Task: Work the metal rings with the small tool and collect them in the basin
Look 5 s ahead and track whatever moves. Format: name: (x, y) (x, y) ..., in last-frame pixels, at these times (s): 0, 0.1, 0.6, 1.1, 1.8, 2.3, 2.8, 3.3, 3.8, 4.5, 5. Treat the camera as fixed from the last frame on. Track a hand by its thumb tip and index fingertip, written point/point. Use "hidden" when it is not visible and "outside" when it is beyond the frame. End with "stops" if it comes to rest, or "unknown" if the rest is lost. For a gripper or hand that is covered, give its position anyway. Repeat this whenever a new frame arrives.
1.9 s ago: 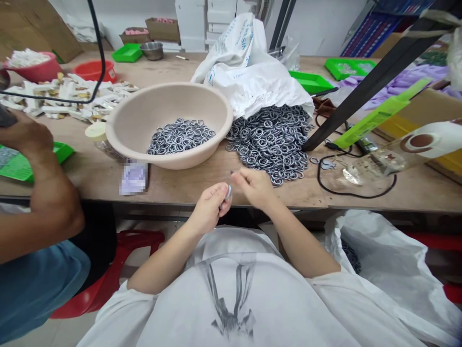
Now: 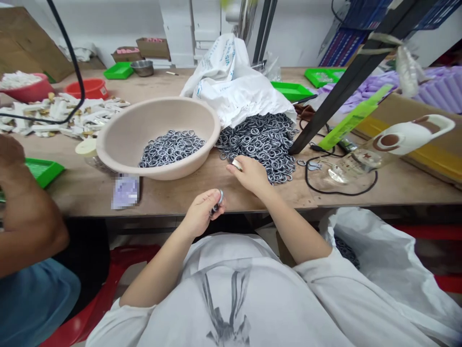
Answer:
small knife with pale handle: (237, 165) (230, 159) (226, 182) (236, 186) (223, 194) (229, 176) (221, 164) (227, 182) (231, 187) (233, 189) (225, 193)
bunch of grey metal rings: (218, 200) (215, 201) (214, 196) (217, 192) (217, 197) (215, 203) (203, 200) (212, 195) (216, 193) (218, 204) (216, 203)
left hand: (224, 193)/(223, 208) (221, 190)/(224, 198) (215, 178)/(219, 190) (223, 179)/(220, 192) (219, 183)/(218, 197) (220, 191)/(218, 205) (208, 188)/(211, 186) (212, 180)/(214, 191) (218, 185)/(216, 195) (219, 186)/(220, 199) (222, 186)/(219, 199)
right hand: (228, 166)/(232, 169) (226, 163)/(229, 161) (219, 179)/(218, 181) (220, 190)/(226, 179) (221, 196)/(230, 206) (223, 181)/(227, 187) (224, 167)/(226, 168) (214, 182)/(217, 187) (219, 190)/(217, 180) (218, 198)/(217, 187) (224, 193)/(229, 203)

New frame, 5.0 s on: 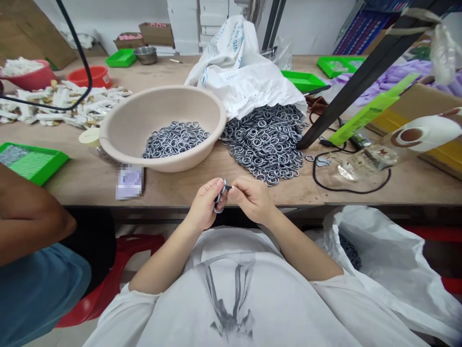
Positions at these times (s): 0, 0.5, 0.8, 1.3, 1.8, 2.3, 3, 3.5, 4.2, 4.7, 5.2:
small knife with pale handle: (230, 187) (236, 152) (227, 151) (238, 179) (231, 171) (230, 173) (223, 153) (241, 180) (227, 190) (234, 172) (220, 157)
bunch of grey metal rings: (220, 197) (217, 198) (209, 194) (219, 194) (218, 196) (219, 203) (208, 198) (219, 197) (219, 200) (221, 205) (185, 123)
left hand: (227, 179)/(222, 193) (226, 184)/(219, 199) (214, 177)/(211, 188) (224, 178)/(221, 186) (225, 178)/(223, 191) (230, 186)/(224, 201) (215, 183)/(217, 181) (226, 181)/(224, 189) (228, 185)/(222, 196) (230, 190)/(226, 205) (189, 124)/(192, 120)
right hand: (229, 186)/(233, 197) (230, 157)/(235, 156) (230, 152)/(231, 154) (221, 184)/(223, 175) (225, 175)/(227, 182) (228, 173)/(241, 187) (223, 156)/(224, 159) (226, 184)/(224, 177) (223, 194)/(236, 202) (229, 176)/(232, 185) (227, 157)/(226, 158)

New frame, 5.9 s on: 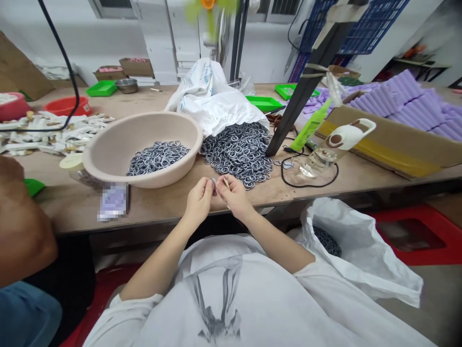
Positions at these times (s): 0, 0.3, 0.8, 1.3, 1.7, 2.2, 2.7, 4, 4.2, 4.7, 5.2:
small knife with pale handle: (225, 181) (220, 185) (220, 186) (219, 185) (217, 187) (219, 187) (227, 166) (223, 159) (208, 159) (217, 178) (219, 183)
bunch of grey metal rings: (214, 185) (212, 185) (211, 185) (212, 186) (210, 188) (212, 189) (215, 178) (208, 188) (203, 188) (207, 183) (209, 189)
left hand: (213, 181)/(215, 192) (213, 184)/(214, 194) (211, 185)/(210, 196) (215, 185)/(212, 195) (214, 186)/(210, 194) (215, 185)/(213, 196) (215, 172)/(213, 186) (208, 182)/(210, 196) (205, 182)/(208, 183) (206, 171)/(210, 180) (209, 174)/(212, 186)
right hand: (217, 181)/(218, 184) (213, 185)/(209, 185) (212, 186)/(207, 183) (211, 185)/(208, 182) (207, 190)/(206, 182) (210, 191)/(210, 186) (218, 165)/(217, 174) (216, 160)/(223, 164) (210, 162)/(211, 160) (207, 177)/(212, 181) (210, 185)/(208, 180)

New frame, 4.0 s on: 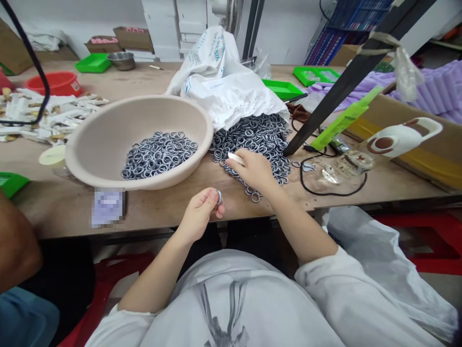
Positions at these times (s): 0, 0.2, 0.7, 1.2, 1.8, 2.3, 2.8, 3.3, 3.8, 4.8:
small knife with pale handle: (235, 158) (216, 156) (229, 184) (231, 190) (236, 188) (224, 197) (215, 194) (220, 160) (230, 190) (223, 166)
bunch of grey metal rings: (219, 198) (212, 196) (217, 190) (220, 198) (220, 198) (216, 201) (211, 200) (204, 201) (219, 208) (212, 206)
left hand: (220, 192)/(221, 207) (214, 189)/(218, 188) (217, 176)/(220, 185) (221, 182)/(222, 193) (219, 183)/(221, 195) (219, 183)/(218, 202) (219, 188)/(214, 203) (207, 187)/(212, 189) (223, 188)/(223, 203) (217, 198)/(221, 194)
right hand: (227, 159)/(234, 163) (218, 160)/(219, 157) (218, 184)/(222, 187) (220, 192)/(217, 186) (220, 190)/(216, 184) (222, 196)/(224, 202) (214, 191)/(224, 203) (220, 162)/(222, 165) (216, 190)/(216, 185) (223, 170)/(225, 166)

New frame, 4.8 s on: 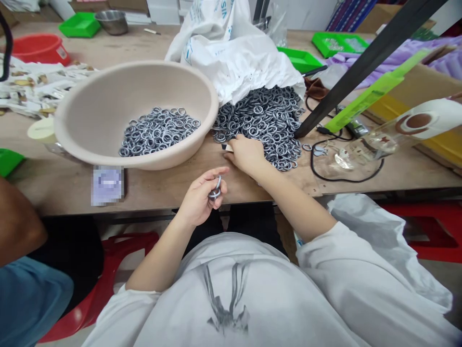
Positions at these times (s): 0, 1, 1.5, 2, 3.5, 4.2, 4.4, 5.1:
small knife with pale handle: (227, 147) (231, 169) (229, 182) (227, 145) (236, 169) (229, 182) (238, 154) (236, 163)
bunch of grey metal rings: (215, 189) (223, 190) (222, 186) (216, 188) (222, 189) (223, 187) (230, 196) (218, 182)
left hand: (221, 180)/(225, 176) (229, 170)/(227, 184) (229, 176)/(224, 188) (221, 183)/(224, 179) (232, 170)/(227, 183) (230, 170)/(225, 186) (234, 178)/(228, 194) (218, 163)/(221, 174)
right hand: (227, 152)/(230, 148) (220, 174)/(222, 169) (228, 188)/(238, 197) (229, 148)/(232, 146) (223, 172)/(226, 171) (224, 184)/(240, 193) (234, 154)/(244, 170) (224, 162)/(226, 175)

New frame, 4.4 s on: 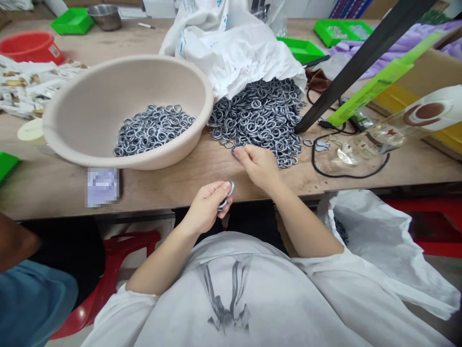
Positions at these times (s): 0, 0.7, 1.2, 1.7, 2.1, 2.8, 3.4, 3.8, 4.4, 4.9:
small knife with pale handle: (235, 151) (231, 161) (225, 168) (228, 159) (222, 141) (228, 168) (226, 169) (213, 146) (229, 173) (218, 180)
bunch of grey metal rings: (226, 196) (214, 181) (212, 184) (221, 194) (202, 186) (216, 189) (218, 191) (203, 187) (215, 187) (212, 189)
left hand: (230, 177)/(225, 193) (213, 161)/(217, 172) (215, 164)/(215, 184) (224, 172)/(221, 194) (205, 166)/(211, 169) (219, 167)/(222, 181) (226, 176)/(223, 195) (207, 170)/(210, 169) (217, 169)/(217, 180) (214, 167)/(217, 183)
right hand: (231, 152)/(242, 168) (218, 161)/(222, 173) (220, 169)/(224, 179) (225, 164)/(237, 179) (227, 139)/(229, 139) (215, 170)/(219, 166) (224, 168)/(233, 183) (219, 145)/(219, 145) (214, 178)/(216, 169) (213, 185)/(225, 195)

